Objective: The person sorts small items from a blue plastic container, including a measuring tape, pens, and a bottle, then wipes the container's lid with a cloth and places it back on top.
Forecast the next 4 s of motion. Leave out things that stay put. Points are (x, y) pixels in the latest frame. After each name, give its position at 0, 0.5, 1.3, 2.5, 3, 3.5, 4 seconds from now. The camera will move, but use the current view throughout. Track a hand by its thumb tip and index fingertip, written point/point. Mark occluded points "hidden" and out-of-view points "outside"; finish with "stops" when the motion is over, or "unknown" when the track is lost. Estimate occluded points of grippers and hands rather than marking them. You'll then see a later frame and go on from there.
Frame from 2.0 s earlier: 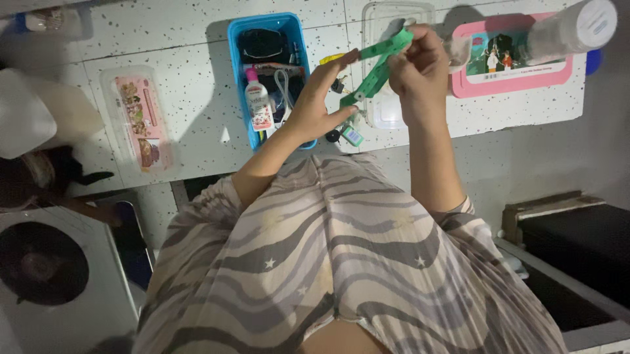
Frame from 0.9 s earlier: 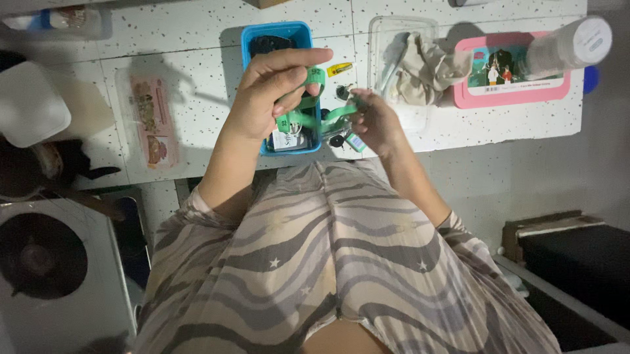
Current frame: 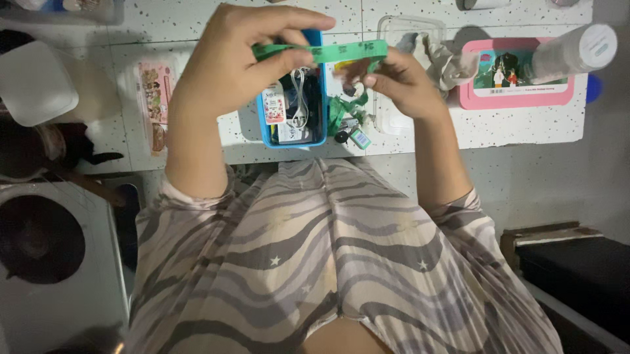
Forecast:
green measuring tape: (345, 53) (328, 37) (399, 42) (371, 52) (401, 47) (374, 30) (350, 41)
left hand: (307, 55)/(322, 29) (240, 9)/(250, 0) (263, 64)/(261, 51) (368, 41)/(376, 9) outside/(265, 21) (342, 40)/(345, 22) (292, 48)/(316, 45)
right hand: (364, 79)/(356, 70) (377, 54)/(369, 43) (485, 15)/(488, 11) (381, 34)/(394, 16) unknown

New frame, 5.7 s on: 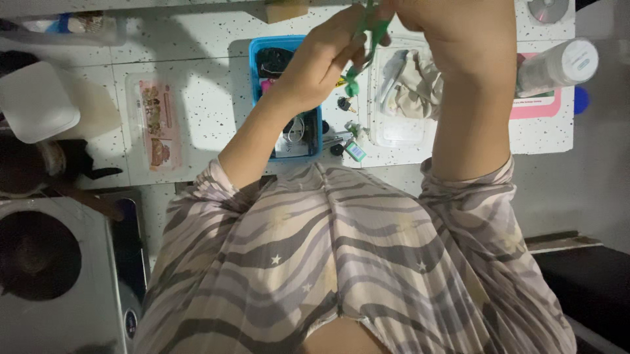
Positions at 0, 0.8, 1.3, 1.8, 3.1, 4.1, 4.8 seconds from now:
green measuring tape: (368, 39) (353, 36) (344, 77) (349, 24) (344, 57) (330, 73) (320, 66)
left hand: (361, 40)/(379, 31) (347, 52)/(363, 55) (344, 52)/(362, 25) (330, 44)/(349, 18) (329, 11)/(340, 16) unknown

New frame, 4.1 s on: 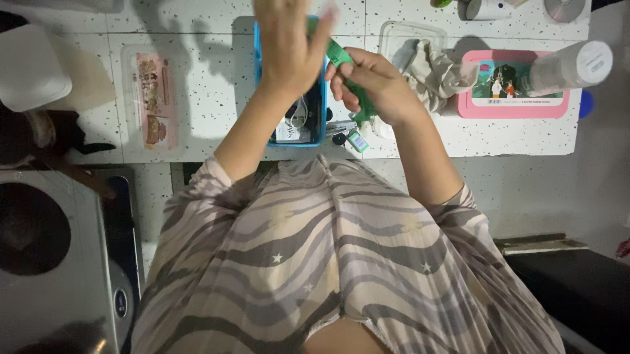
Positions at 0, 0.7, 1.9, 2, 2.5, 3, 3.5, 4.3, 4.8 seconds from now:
green measuring tape: (345, 67) (329, 60) (292, 87) (292, 88) (291, 102) stops
metal nail clippers with yellow tips: (340, 127) (340, 127) (340, 127) (340, 127) (340, 127) (325, 126) (330, 118) (288, 79) (318, 74)
off-white wiping cloth: (435, 75) (435, 75) (435, 75) (435, 75) (435, 75) (435, 75) (435, 75) (435, 75) (412, 69)
right hand: (342, 67)/(331, 78) (339, 62)/(337, 49) (306, 114)/(308, 117) (302, 116)/(310, 115) (328, 128)/(326, 124) (339, 130)/(335, 122) (352, 122)/(343, 110) (397, 80)/(396, 70) (421, 66)/(423, 67)

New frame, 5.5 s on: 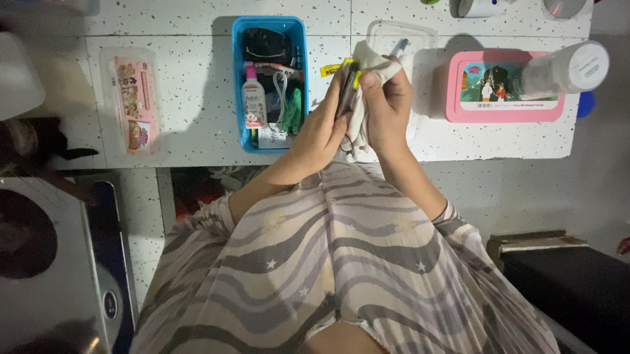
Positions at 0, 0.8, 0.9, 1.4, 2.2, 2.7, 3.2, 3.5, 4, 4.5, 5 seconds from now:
metal nail clippers with yellow tips: (348, 87) (344, 81) (341, 80) (326, 81) (300, 74) (273, 78) (239, 85) (270, 99) (273, 101) (261, 144) (262, 139)
off-white wiping cloth: (372, 87) (360, 101) (362, 101) (345, 101) (325, 73) (356, 126) (407, 96) stops
left hand: (346, 115)/(334, 69) (341, 106)/(320, 54) (343, 107)/(324, 57) (336, 101)/(332, 56) (299, 88)/(295, 42) (250, 70)/(254, 38) (226, 79)/(240, 62) (273, 96)/(272, 70) (284, 113)/(274, 86) (268, 155)/(270, 130) (260, 152)/(260, 142)
right hand: (363, 74)/(363, 70) (339, 102)/(346, 92) (337, 100)/(347, 91) (340, 101)/(331, 101) (319, 114)/(318, 80) (383, 109)/(375, 104) (390, 100)/(395, 81) (298, 123)/(288, 120) (297, 117)/(303, 100) (291, 150)/(285, 135) (291, 149)/(286, 147)

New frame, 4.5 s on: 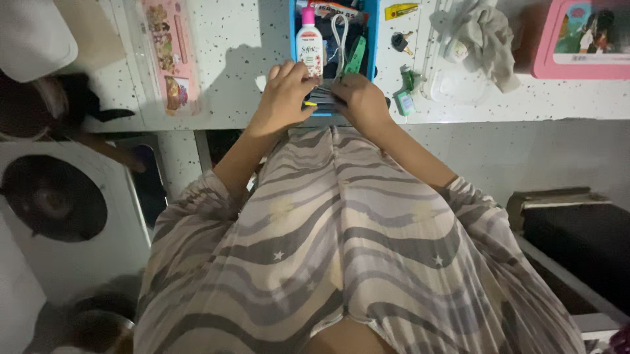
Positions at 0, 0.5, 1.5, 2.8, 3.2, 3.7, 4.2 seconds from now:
metal nail clippers with yellow tips: (322, 98) (320, 93) (348, 90) stops
off-white wiping cloth: (487, 43) (487, 43) (471, 27) (564, 9) stops
white pen with dark cap: outside outside outside (432, 1) outside (463, 3) (413, 8)
white digital thermometer: (524, 10) (524, 10) (524, 10) (524, 10) (524, 10) (515, 22) (480, 42)
clear plastic container: (463, 44) (463, 44) (463, 44) (456, 24) (496, 0) outside (560, 6)
left hand: (314, 111)/(317, 83) (305, 109)/(304, 97) (422, 62)/(417, 19) (391, 39)/(388, 37) (422, 31)/outside (430, 22)/(423, 4) (390, 32)/(370, 5)
right hand: (339, 106)/(333, 89) (338, 105)/(333, 103) (448, 32)/(459, 13) (388, 88)/(419, 24) (419, 65)/(456, 4) (438, 60)/outside (433, 64)/(454, 4)

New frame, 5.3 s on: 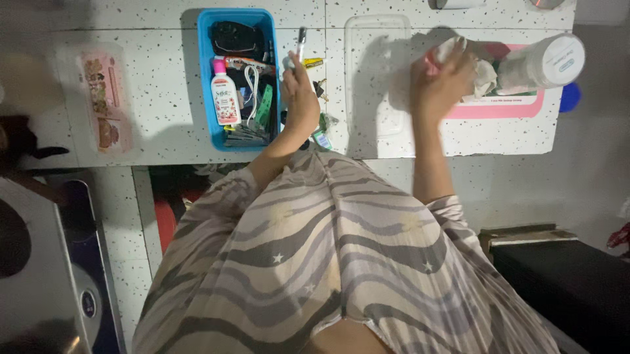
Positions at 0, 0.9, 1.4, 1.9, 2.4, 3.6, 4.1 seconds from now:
off-white wiping cloth: (463, 67) (328, 74) (320, 68) (332, 50) (312, 83) (364, 53) (364, 53)
white pen with dark cap: (299, 54) (342, 50) (320, 42) (325, 94) (328, 71) (278, 116) (279, 122)
left hand: (308, 89)/(288, 53) (322, 92)/(299, 51) (306, 88)/(283, 51) (316, 98)/(308, 60) (283, 77)/(275, 54) (287, 74)/(273, 69) (300, 80)/(282, 61)
right hand: (428, 66)/(433, 67) (328, 66)/(347, 67) (328, 59)/(320, 69) (357, 33)/(334, 44) (315, 91)/(329, 67) (285, 119)/(286, 101) (325, 98)/(327, 86)

